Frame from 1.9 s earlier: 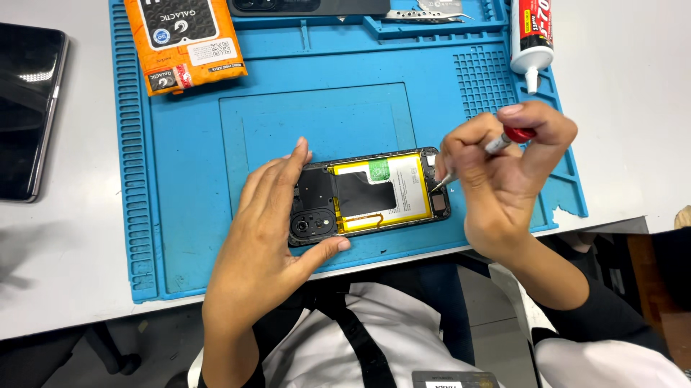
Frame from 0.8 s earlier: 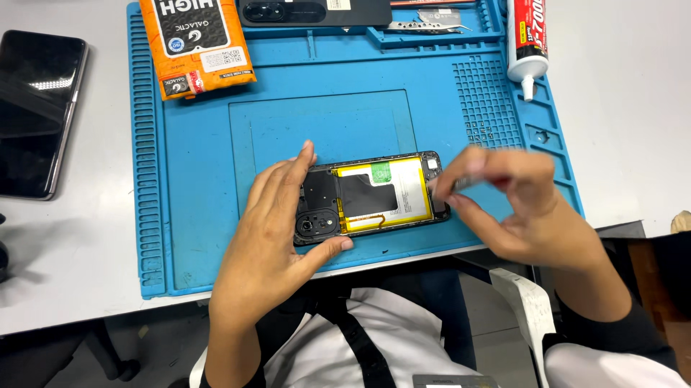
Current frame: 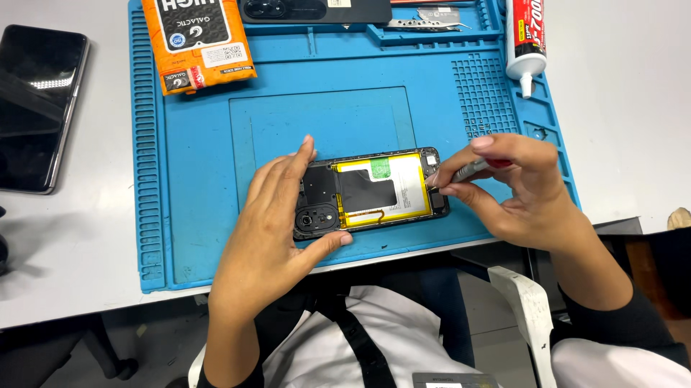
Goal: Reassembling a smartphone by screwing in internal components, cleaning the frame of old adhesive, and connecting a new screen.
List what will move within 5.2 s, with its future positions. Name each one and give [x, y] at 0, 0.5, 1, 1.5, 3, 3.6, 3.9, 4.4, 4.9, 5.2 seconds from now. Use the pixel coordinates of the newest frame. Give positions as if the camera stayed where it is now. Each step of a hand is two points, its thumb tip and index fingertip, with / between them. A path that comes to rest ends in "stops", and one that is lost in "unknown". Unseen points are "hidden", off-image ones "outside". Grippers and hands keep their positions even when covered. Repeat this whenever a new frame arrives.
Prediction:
silver screwdriver with red cap: [471, 170] [553, 93] [520, 88] [522, 103] [492, 185] [486, 192] [477, 201] [474, 204] hidden hidden
right hand: [452, 186]/[481, 150] [515, 108]/[598, 49] [493, 102]/[529, 51] [499, 107]/[501, 104] [470, 207]/[494, 182] [462, 217]/[492, 192] [454, 223]/[486, 192] [462, 219]/[492, 183] [455, 207]/[436, 195] [448, 217]/[424, 205]

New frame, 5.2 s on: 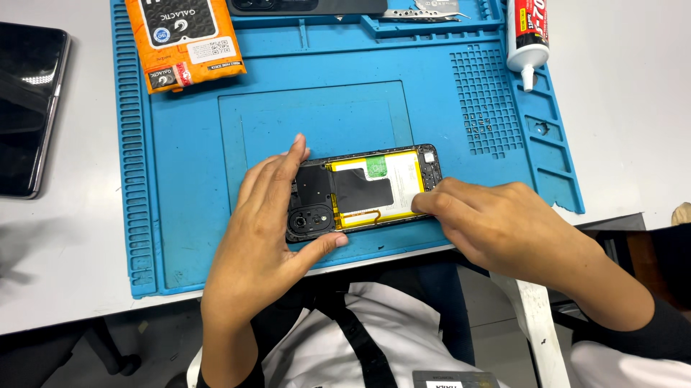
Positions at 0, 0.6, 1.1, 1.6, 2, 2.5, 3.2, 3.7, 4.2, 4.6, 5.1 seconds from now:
silver screwdriver with red cap: hidden hidden [501, 113] [533, 147] [512, 180] [502, 185] [493, 183] [491, 178] hidden hidden hidden
right hand: [445, 215]/[420, 204] [445, 221]/[415, 201] [496, 133]/[493, 109] [504, 149]/[560, 121] [473, 193]/[542, 157] [473, 213]/[506, 180] [466, 210]/[496, 180] [465, 210]/[509, 168] [477, 191]/[468, 177] [454, 213]/[440, 207] [453, 211]/[436, 201]

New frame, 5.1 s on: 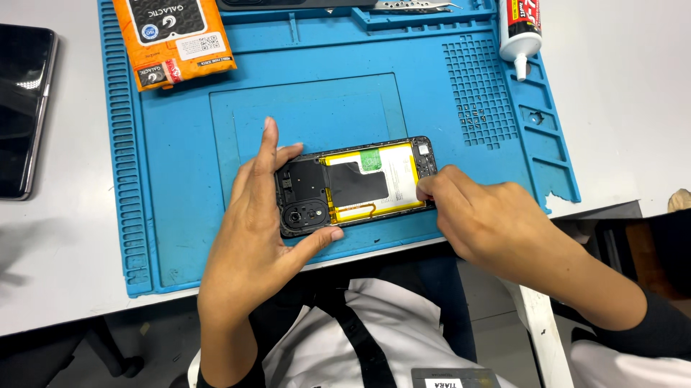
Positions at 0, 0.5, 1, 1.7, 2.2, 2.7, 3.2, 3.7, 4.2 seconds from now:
black smartphone with exposed battery: [357, 186] [358, 187] [353, 188] [370, 201] [366, 207] [298, 227] [249, 235] [244, 221] [247, 225]
silver screwdriver with red cap: hidden [485, 115] [440, 71] [375, 88] stops
left hand: [344, 232]/[268, 124] [342, 230]/[266, 124] [335, 239]/[255, 129] [309, 236]/[283, 209] [326, 276]/[207, 173] [287, 206]/[268, 127] [226, 183]/[312, 155] [208, 175]/[300, 148] [208, 176]/[303, 149]
right hand: [447, 203]/[430, 194] [480, 129]/[480, 115] [434, 88]/[419, 45] [409, 178]/[386, 157] [415, 210]/[413, 194] [365, 182]/[335, 153] outside outside/[407, 3] outside

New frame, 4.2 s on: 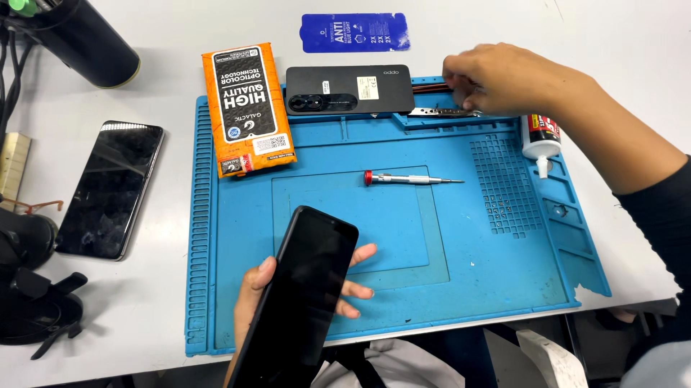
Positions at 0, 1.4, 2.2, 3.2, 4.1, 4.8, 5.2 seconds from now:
black smartphone with exposed battery: [296, 300] [377, 277] [393, 300] [384, 301] [384, 298] [389, 305] [393, 298]
thin flat metal pry tool: hidden [453, 226] [502, 285] [482, 289] [477, 291] [466, 263] [473, 144]
left hand: [271, 258]/[346, 232] [358, 307]/[356, 271] [375, 314]/[374, 298] stops
right hand: [469, 98]/[450, 84] [445, 259]/[443, 257] [486, 286]/[485, 280] [468, 285]/[473, 285] [468, 280]/[468, 281] [462, 271]/[460, 270] [465, 151]/[473, 136]

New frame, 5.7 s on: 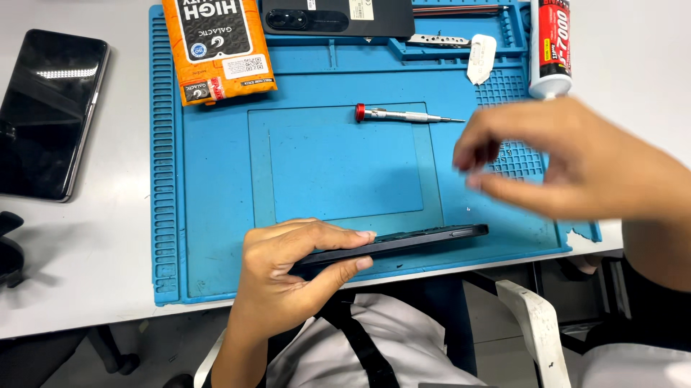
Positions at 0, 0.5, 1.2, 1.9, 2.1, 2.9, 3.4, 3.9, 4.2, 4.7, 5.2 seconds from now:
black smartphone with exposed battery: [389, 244] [385, 246] [379, 235] [354, 223] [353, 220] [361, 226] [393, 260] [369, 181] [341, 177] [162, 308] outside
small black SIM tray: hidden hidden hidden [421, 161] [416, 159] [450, 118] [494, 120] [501, 126] stops
left hand: [371, 259]/[365, 244] [375, 262]/[367, 245] [374, 250]/[358, 233] [336, 202]/[312, 206] [332, 194]/[308, 180] [337, 206]/[318, 198] [376, 283]/[359, 286] [284, 208]/[271, 198] [305, 239]/[246, 160] [138, 347]/[167, 190] outside
right hand: [476, 161]/[464, 144] [472, 248]/[461, 242] [476, 230]/[432, 210] [443, 147]/[402, 174] [435, 142]/[399, 169] [459, 110]/[443, 112] [504, 110]/[511, 106] [375, 257]/[379, 236] [352, 222]/[392, 245] [141, 365]/[215, 316] outside

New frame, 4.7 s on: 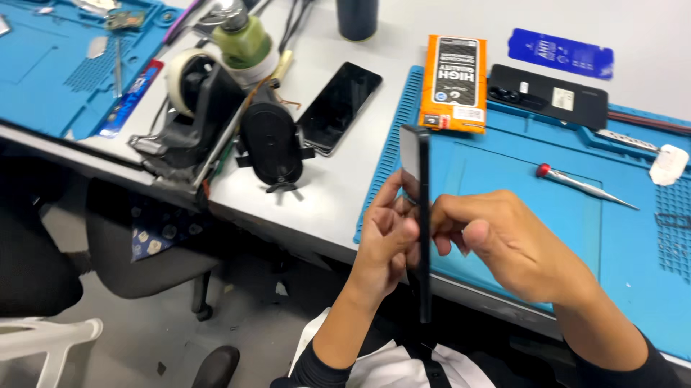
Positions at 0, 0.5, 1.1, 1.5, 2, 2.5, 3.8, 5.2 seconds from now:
black smartphone with exposed battery: [417, 221] [139, 321] [119, 325] [131, 320] [182, 302] [398, 264] [528, 237] [512, 248]
small piece of clear tape: hidden [154, 148] [157, 139] [159, 149] [181, 150] [465, 255] [560, 264] [569, 252]
left hand: [413, 231]/[418, 163] [93, 346]/[142, 232] [71, 343]/[107, 241] [81, 344]/[108, 245] [141, 329]/[157, 231] [408, 273]/[372, 189] [558, 264]/[483, 171] [549, 281]/[458, 201]
right hand: [444, 227]/[434, 245] [154, 154]/[162, 157] [158, 138]/[160, 146] [156, 150]/[167, 165] [192, 150]/[206, 152] [466, 262]/[500, 168] [562, 263]/[602, 212] [571, 261]/[569, 257]

